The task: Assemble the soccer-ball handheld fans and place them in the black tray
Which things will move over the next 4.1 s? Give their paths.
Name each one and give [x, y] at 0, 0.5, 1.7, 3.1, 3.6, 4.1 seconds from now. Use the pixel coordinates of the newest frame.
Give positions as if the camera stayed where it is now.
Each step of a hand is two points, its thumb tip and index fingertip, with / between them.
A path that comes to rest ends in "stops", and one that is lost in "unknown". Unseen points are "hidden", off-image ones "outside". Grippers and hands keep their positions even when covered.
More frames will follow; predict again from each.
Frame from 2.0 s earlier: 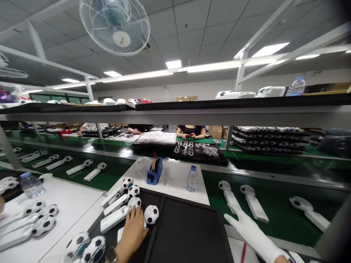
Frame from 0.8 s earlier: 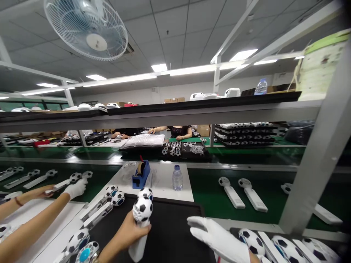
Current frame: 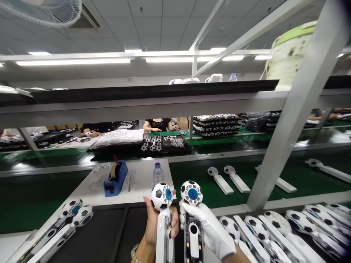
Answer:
soccer-ball handheld fan: [163, 223] [147, 219] [128, 221] [191, 193] stops
soccer-ball handheld fan: [192, 221] [182, 222] [184, 183] [217, 191] stops
soccer-ball handheld fan: hidden hidden hidden [83, 238] [111, 210] [188, 223]
soccer-ball handheld fan: hidden hidden hidden [96, 247] [103, 255] [162, 225]
left hand: [148, 196]/[177, 195] [147, 196]/[165, 186] [135, 191]/[158, 188] [96, 255]/[98, 235] [121, 242]/[122, 235] [164, 202]/[169, 199]
right hand: [183, 201]/[177, 203] [180, 204]/[177, 207] [185, 190]/[187, 181] [167, 202]/[170, 192] [161, 237]/[157, 232] [181, 203]/[177, 201]

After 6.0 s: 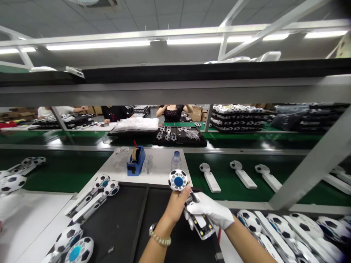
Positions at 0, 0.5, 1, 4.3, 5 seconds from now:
soccer-ball handheld fan: [190, 204] [231, 190] [271, 177] stops
soccer-ball handheld fan: [89, 194] [91, 192] [123, 178] [253, 178] [253, 178]
soccer-ball handheld fan: [98, 201] [103, 197] [126, 190] [232, 173] [232, 173]
soccer-ball handheld fan: hidden hidden hidden [119, 193] [222, 213]
soccer-ball handheld fan: hidden hidden hidden [122, 206] [192, 207]
left hand: [189, 185]/[193, 183] [115, 191]/[107, 183] [132, 191]/[128, 189] [128, 202]/[128, 197] [195, 186]/[197, 192]

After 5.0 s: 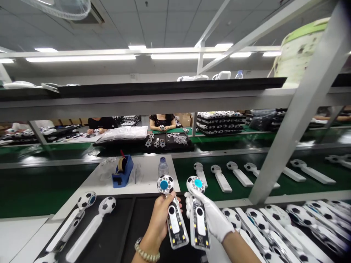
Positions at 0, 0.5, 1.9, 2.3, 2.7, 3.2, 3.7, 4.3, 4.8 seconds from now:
soccer-ball handheld fan: [199, 212] [193, 212] [235, 182] stops
soccer-ball handheld fan: [172, 210] [175, 217] [138, 204] [139, 208] [140, 205] [176, 208] [220, 208] [212, 209] [195, 184]
soccer-ball handheld fan: [93, 226] [93, 226] [93, 226] [93, 226] [93, 226] [93, 226] [93, 226] [93, 226] [109, 224]
left hand: [175, 189]/[178, 195] [175, 191]/[175, 190] [131, 182]/[147, 187] [130, 183]/[147, 190] [131, 183]/[146, 188] [171, 192]/[176, 187] [191, 212]/[195, 210] [180, 230]/[183, 221] [112, 229]/[104, 213]
right hand: [191, 189]/[185, 197] [187, 193]/[181, 193] [147, 250]/[141, 225] unknown

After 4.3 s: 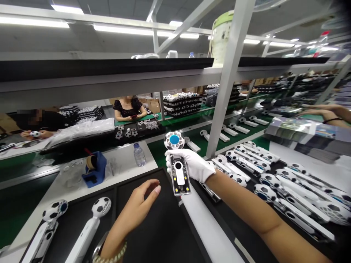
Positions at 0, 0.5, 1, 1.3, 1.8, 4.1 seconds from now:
soccer-ball handheld fan: [178, 164] [168, 156] [158, 156] [157, 157] [168, 174] [162, 151]
soccer-ball handheld fan: [90, 228] [96, 216] [59, 228] [71, 218] [156, 173] [132, 176]
left hand: [159, 187]/[161, 182] [100, 220]/[85, 212] [71, 221]/[60, 227] [83, 208]/[76, 220] [158, 170]/[160, 169] [112, 172]/[120, 161]
right hand: [169, 150]/[170, 155] [163, 151]/[163, 155] [164, 161]/[164, 158] [160, 164]/[160, 162] [160, 159]/[156, 164] [157, 157]/[158, 158]

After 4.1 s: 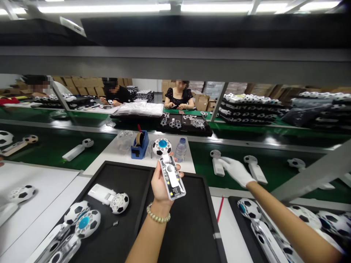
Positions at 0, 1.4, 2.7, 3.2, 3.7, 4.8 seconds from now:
soccer-ball handheld fan: [169, 168] [170, 171] [184, 48] [184, 44] [184, 44] hidden
soccer-ball handheld fan: hidden hidden [128, 182] [165, 185] [216, 188] [238, 196]
soccer-ball handheld fan: [74, 237] [74, 237] [74, 237] [76, 234] [165, 216] [220, 198]
left hand: [161, 160]/[171, 153] [159, 158]/[173, 155] [83, 247]/[80, 224] [67, 252]/[69, 232] [156, 199]/[176, 192] [220, 184]/[219, 180]
right hand: [209, 165]/[206, 167] [173, 214]/[175, 201] outside unknown

